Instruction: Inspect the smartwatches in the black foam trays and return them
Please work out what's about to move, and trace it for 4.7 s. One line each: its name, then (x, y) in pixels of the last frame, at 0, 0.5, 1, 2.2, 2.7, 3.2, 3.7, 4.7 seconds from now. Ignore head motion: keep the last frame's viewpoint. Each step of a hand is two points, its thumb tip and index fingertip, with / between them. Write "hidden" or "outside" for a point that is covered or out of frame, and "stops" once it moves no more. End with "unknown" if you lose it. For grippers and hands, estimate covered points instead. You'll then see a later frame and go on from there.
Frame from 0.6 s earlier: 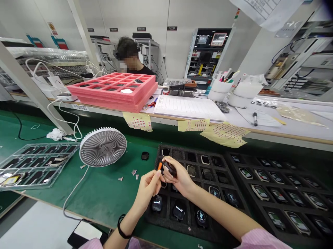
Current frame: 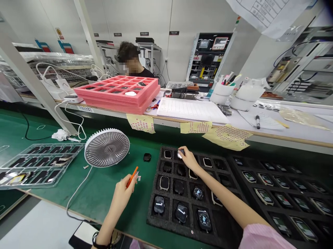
orange pry tool: (132, 177) (132, 178) (154, 174) (170, 174) (159, 172) (141, 173) (133, 176) (175, 177)
black smartwatch: (195, 158) (192, 159) (182, 159) (176, 171) (169, 173) (184, 164) (192, 159) (192, 159)
silver smartwatch: (208, 162) (208, 162) (208, 162) (208, 162) (208, 162) (207, 161) (207, 161) (189, 167)
left hand: (138, 176)/(132, 188) (134, 178)/(133, 183) (154, 176)/(157, 182) (170, 176)/(172, 188) (166, 172)/(164, 183) (149, 173)/(143, 183) (139, 175)/(134, 183) (173, 178)/(176, 191)
right hand: (179, 151)/(178, 151) (193, 156)/(195, 158) (180, 153)/(180, 151) (170, 160)/(170, 162) (167, 165)/(165, 163) unknown

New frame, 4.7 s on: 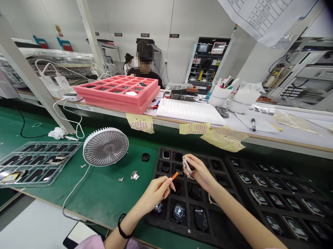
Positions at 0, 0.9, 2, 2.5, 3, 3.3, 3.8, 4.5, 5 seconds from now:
orange pry tool: (173, 177) (171, 176) (134, 176) (135, 175) (146, 176) (177, 179) (176, 178) (176, 180) (164, 178)
silver smartwatch: (187, 167) (175, 172) (201, 161) stops
black smartwatch: (216, 165) (216, 165) hidden (216, 163) (216, 161) (189, 171) (186, 174) (183, 176) (176, 178)
left hand: (171, 178)/(174, 191) (171, 177)/(172, 190) (139, 175)/(135, 185) (139, 175)/(137, 182) (148, 177)/(149, 183) (174, 181)/(179, 189) (176, 179)/(177, 193) (176, 181)/(177, 194) (170, 177)/(165, 188)
right hand: (186, 158)/(184, 159) (171, 162)/(173, 170) (203, 157)/(203, 158) (213, 161)/(214, 161) (209, 158)/(209, 159) (186, 163)/(184, 164) (180, 163)/(180, 169) (177, 165)/(179, 174) (176, 168)/(174, 169)

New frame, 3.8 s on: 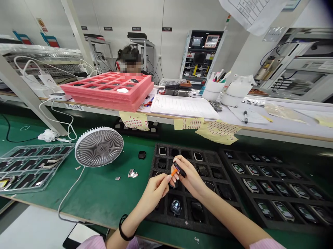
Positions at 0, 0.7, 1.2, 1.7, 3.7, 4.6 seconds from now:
orange pry tool: (172, 174) (172, 175) (160, 174) (127, 179) (178, 189) (178, 190)
black smartwatch: (180, 169) (177, 171) (171, 174) (209, 153) (212, 156) (212, 156)
black smartwatch: (216, 173) (216, 173) (216, 173) (216, 173) hidden (186, 183)
left hand: (172, 175)/(173, 187) (171, 176)/(173, 189) (166, 173)/(161, 184) (132, 177)/(132, 180) (178, 189)/(179, 204) (178, 189)/(177, 206)
right hand: (175, 159)/(175, 164) (172, 161)/(175, 169) (172, 164)/(170, 165) (208, 148)/(208, 150) unknown

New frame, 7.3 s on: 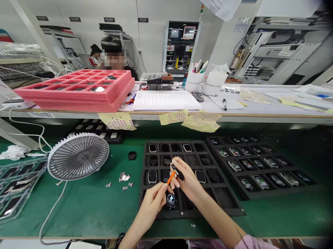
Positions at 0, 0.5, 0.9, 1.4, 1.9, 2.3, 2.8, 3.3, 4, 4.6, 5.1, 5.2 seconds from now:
orange pry tool: (170, 178) (169, 180) (170, 184) (155, 184) (140, 182) (129, 181) (165, 174) (165, 175) (140, 175) (127, 180) (156, 176) (160, 176)
black smartwatch: (178, 172) (177, 172) (175, 178) (169, 184) (191, 157) (191, 158) stops
gold smartwatch: (178, 161) (178, 161) (178, 161) (178, 161) (178, 161) (177, 159) (171, 167) (169, 169) (167, 165) hidden hidden hidden
black smartwatch: (166, 161) (166, 161) (166, 161) (166, 161) (166, 161) (166, 161) hidden hidden hidden (167, 160) (167, 165) (167, 169)
left hand: (167, 184)/(171, 195) (167, 185)/(171, 197) (168, 188)/(172, 199) (160, 185)/(158, 196) unknown
right hand: (172, 160)/(173, 166) (171, 163)/(173, 167) (169, 166)/(171, 174) (169, 171)/(167, 172) (187, 156)/(186, 157) (173, 158)/(177, 156) (165, 158)/(166, 161) (164, 161)/(166, 168) (168, 162)/(166, 161) (165, 161)/(168, 159) (163, 160)/(162, 160) (162, 161)/(161, 163)

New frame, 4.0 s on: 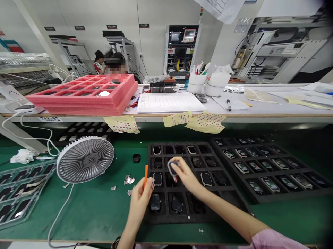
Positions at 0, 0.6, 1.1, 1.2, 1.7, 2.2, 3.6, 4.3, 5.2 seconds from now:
orange pry tool: (146, 177) (132, 183) (161, 179) (166, 178) (166, 180) (167, 180) (129, 185) (153, 176) (152, 177)
gold smartwatch: (172, 167) hidden hidden hidden (184, 163) stops
black smartwatch: hidden (172, 162) (172, 167) (173, 171) (173, 175) (173, 175) hidden hidden hidden
black smartwatch: (158, 163) (158, 163) (158, 163) (158, 163) (158, 163) (158, 163) (157, 164) (158, 170) (159, 172)
left hand: (151, 179)/(150, 190) (137, 183)/(135, 187) (159, 183)/(163, 192) (163, 182)/(167, 193) (165, 184)/(168, 198) (165, 184)/(168, 197) (134, 183)/(133, 191) (151, 179)/(154, 190) (151, 181)/(155, 191)
right hand: (172, 164)/(170, 163) (169, 163)/(172, 161) (168, 162)/(167, 162) (168, 162)/(166, 165) (165, 166)/(165, 169) (165, 164)/(162, 165) (154, 163)/(158, 162) (151, 162)/(155, 165) (152, 163)/(154, 166)

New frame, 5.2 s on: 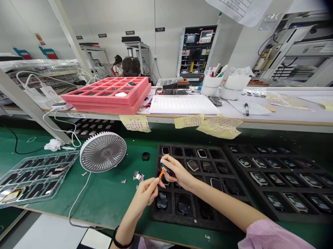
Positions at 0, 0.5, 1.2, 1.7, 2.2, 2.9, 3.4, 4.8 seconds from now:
orange pry tool: (161, 175) (157, 178) (140, 180) (144, 180) (159, 180) (163, 181) (165, 181) (141, 180)
black smartwatch: (168, 169) (168, 171) (164, 163) stops
left hand: (160, 178)/(163, 189) (158, 177)/(161, 189) (142, 179)/(141, 185) (147, 180)/(147, 184) (158, 184)/(161, 192) (162, 183)/(166, 195) (163, 185)/(168, 195) (144, 180)/(146, 184)
right hand: (162, 161)/(163, 164) (162, 162)/(163, 166) (163, 159)/(161, 159) (163, 182)/(167, 177) (161, 174)/(163, 172) (162, 166)/(165, 170) (163, 167)/(167, 175) (163, 173)/(159, 175)

